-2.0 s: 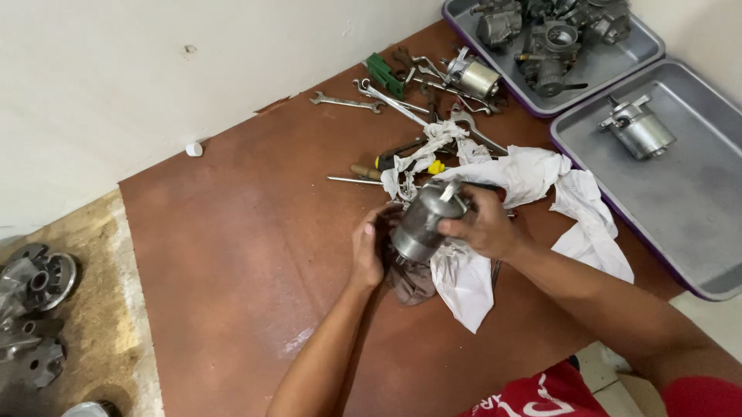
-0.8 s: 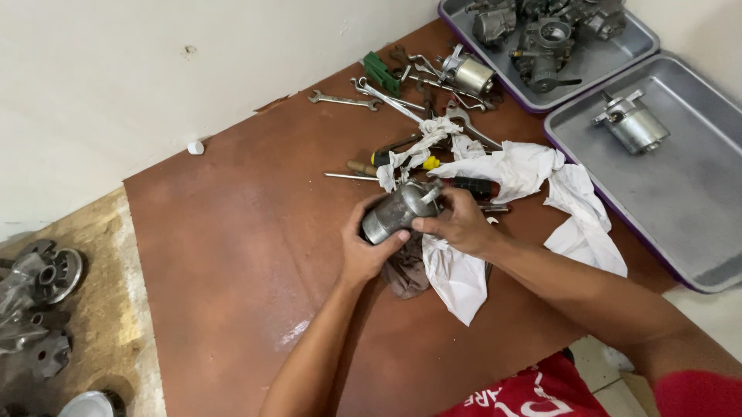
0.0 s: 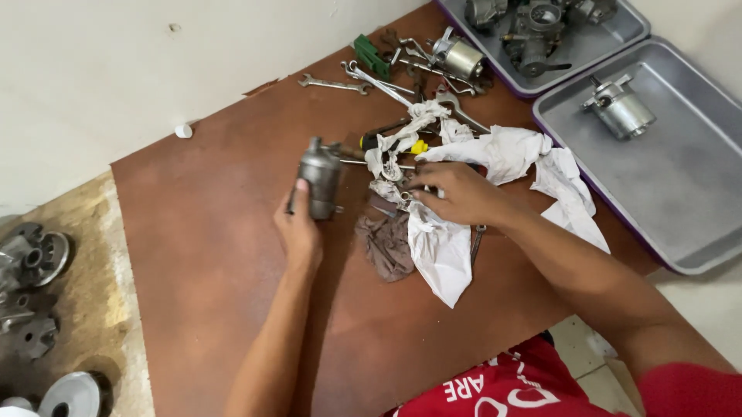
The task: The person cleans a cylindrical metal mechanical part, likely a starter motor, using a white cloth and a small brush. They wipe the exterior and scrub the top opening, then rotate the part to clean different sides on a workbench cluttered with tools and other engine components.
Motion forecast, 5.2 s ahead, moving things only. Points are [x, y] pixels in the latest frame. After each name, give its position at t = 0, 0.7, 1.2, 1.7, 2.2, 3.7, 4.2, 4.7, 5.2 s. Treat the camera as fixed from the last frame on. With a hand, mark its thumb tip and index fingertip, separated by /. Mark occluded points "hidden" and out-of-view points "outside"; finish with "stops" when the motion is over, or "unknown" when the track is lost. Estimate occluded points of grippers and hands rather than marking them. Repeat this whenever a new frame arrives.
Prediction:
dark cylindrical metal starter motor: [318, 181] [311, 189] [324, 194] [327, 195] stops
small black-handled brush: hidden hidden hidden [406, 186] [406, 197] [402, 205] [403, 204] [404, 202] [388, 180]
left hand: [305, 180]/[313, 187] [304, 190]/[301, 195] [322, 196]/[316, 199] [323, 196]/[318, 195] [340, 207]/[320, 190] [322, 246]/[318, 191] [334, 237]/[309, 189] [304, 179]/[308, 186] [346, 214]/[319, 193]
right hand: [417, 192]/[409, 187] [385, 232]/[386, 221] [377, 221]/[369, 210] [407, 194]/[406, 184] [405, 205]/[411, 197] [402, 207]/[391, 198] [400, 204]/[389, 198] [399, 206]/[392, 194] [383, 185]/[374, 171]

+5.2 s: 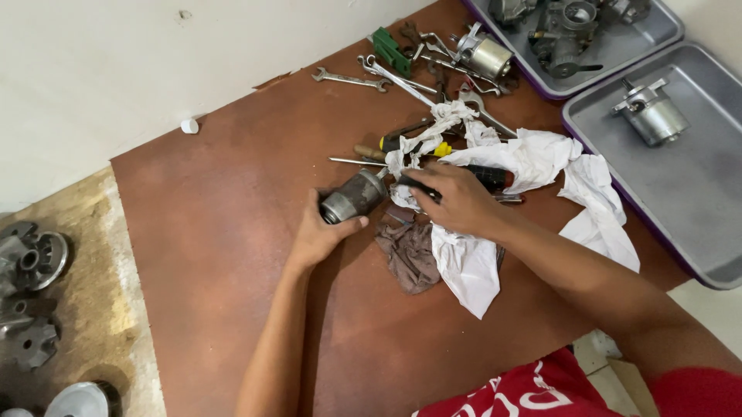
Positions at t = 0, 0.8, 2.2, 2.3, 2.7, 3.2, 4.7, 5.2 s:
small black-handled brush: [419, 186] [396, 183] [392, 204] [394, 198] hidden hidden hidden [424, 172]
left hand: [370, 221]/[339, 197] [376, 219]/[339, 205] [378, 236]/[346, 204] [376, 237]/[346, 207] [373, 237]/[343, 205] [374, 236]/[344, 205] stops
right hand: [413, 191]/[402, 176] [390, 184]/[377, 172] [385, 202]/[373, 189] [385, 194]/[380, 180] [379, 199]/[361, 186] [391, 221]/[369, 174] [395, 190]/[369, 157] [418, 183]/[404, 184]

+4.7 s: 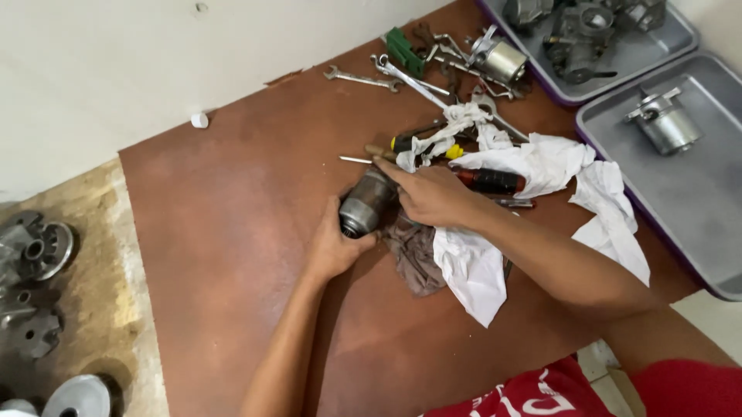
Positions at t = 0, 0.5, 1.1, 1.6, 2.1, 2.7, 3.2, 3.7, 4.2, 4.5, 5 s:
small black-handled brush: hidden [436, 172] [431, 169] [401, 167] [410, 162] [419, 156] [394, 184] hidden hidden hidden [403, 194]
small crumpled soiled white cloth: [446, 131] [446, 131] [442, 133] [390, 191] [366, 202] [405, 177] [380, 185] [399, 171] [439, 169] [459, 145] [459, 145]
right hand: [405, 189]/[380, 155] [430, 183]/[415, 184] [425, 175]/[427, 167] [380, 183]/[374, 167] [379, 206]/[364, 200] [408, 159]/[397, 152] [387, 189]/[377, 187] [406, 162]/[396, 158] [446, 154]/[434, 148] [421, 212]/[415, 208] [395, 195]/[387, 188]

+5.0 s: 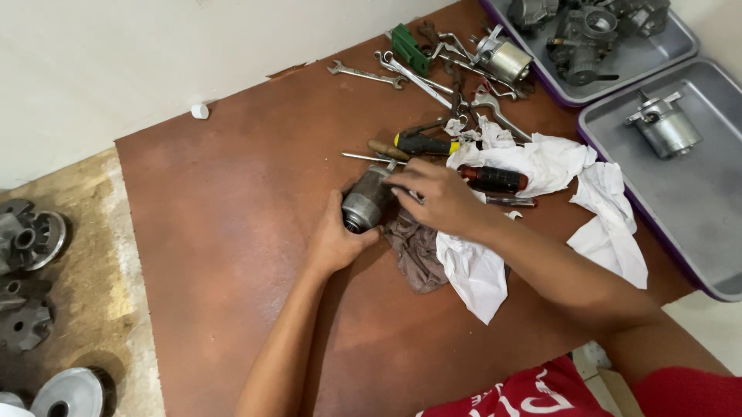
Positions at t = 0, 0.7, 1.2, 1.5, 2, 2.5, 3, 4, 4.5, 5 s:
small black-handled brush: [406, 190] [393, 181] hidden hidden hidden hidden hidden hidden hidden hidden
right hand: [397, 191]/[390, 183] [396, 193]/[377, 173] [395, 205]/[373, 167] [396, 226]/[370, 185] [397, 231]/[366, 188] [402, 224]/[363, 178] [404, 212]/[370, 169] [401, 215]/[365, 168] [404, 220]/[368, 169] [408, 225]/[369, 174]

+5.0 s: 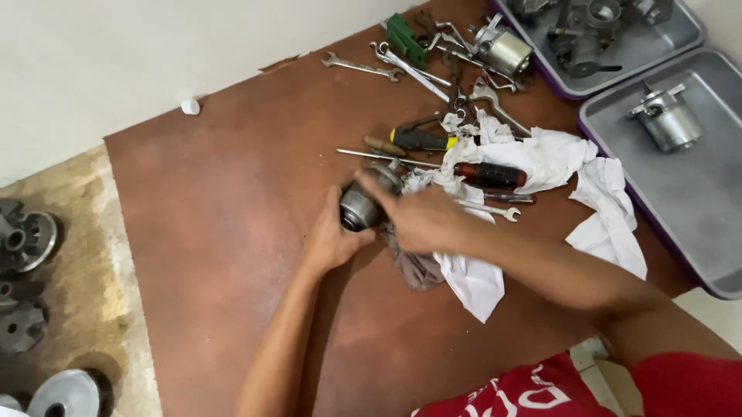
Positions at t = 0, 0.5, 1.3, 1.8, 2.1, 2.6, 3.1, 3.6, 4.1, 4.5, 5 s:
dark cylindrical metal starter motor: [369, 198] [371, 204] [379, 200] [390, 207] [392, 206] [390, 205] stops
small black-handled brush: hidden hidden hidden hidden [442, 177] [433, 188] [423, 198] [441, 181] [458, 164] [412, 218] [423, 194]
small crumpled soiled white cloth: [458, 138] [458, 138] [458, 138] [458, 138] [458, 138] [452, 155] [400, 206] [379, 217] [422, 161] [383, 196] [400, 173]
left hand: [376, 233]/[351, 192] [379, 241]/[362, 185] [371, 236]/[363, 184] [373, 240]/[368, 196] [377, 237]/[366, 195] [378, 240]/[362, 201] [383, 237]/[364, 209] stops
right hand: [404, 222]/[364, 171] [408, 216]/[384, 166] [407, 236]/[377, 180] [418, 222]/[393, 171] [437, 185]/[421, 159] [444, 190]/[443, 175] [412, 196]/[407, 190] [395, 218]/[386, 215] [438, 172]/[436, 153] [395, 213]/[395, 207] [408, 185]/[407, 186]

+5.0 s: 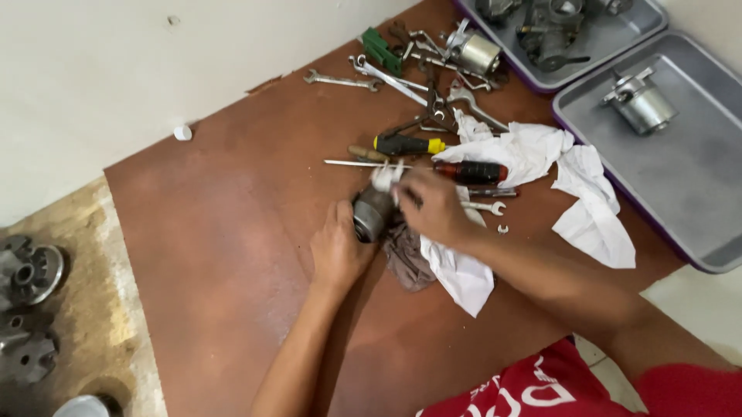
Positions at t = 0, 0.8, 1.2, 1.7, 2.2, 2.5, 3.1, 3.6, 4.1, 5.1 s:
dark cylindrical metal starter motor: [376, 208] [368, 207] [373, 206] [382, 206] [380, 209] [379, 206] [362, 202] stops
small black-handled brush: [410, 196] [402, 208] [398, 218] [419, 172] [420, 188] [423, 178] [490, 136] [494, 133] [447, 173] hidden
small crumpled soiled white cloth: [386, 177] [375, 186] [366, 198] [396, 162] [389, 178] [395, 165] [456, 138] [462, 141] [458, 134] [458, 134]
left hand: [371, 239]/[351, 215] [372, 237]/[351, 197] [371, 233]/[351, 212] [368, 240]/[353, 204] [371, 241]/[356, 201] [370, 237]/[353, 210] [367, 233]/[343, 206] [368, 234]/[344, 198] [367, 235]/[345, 196] [375, 253]/[349, 180]
right hand: [395, 188]/[395, 189] [385, 201]/[384, 195] [379, 211]/[377, 209] [401, 170]/[403, 166] [403, 188]/[401, 182] [405, 175]/[405, 170] [473, 131]/[469, 122] [479, 130]/[475, 116] [432, 165]/[426, 154] [374, 227]/[362, 179]

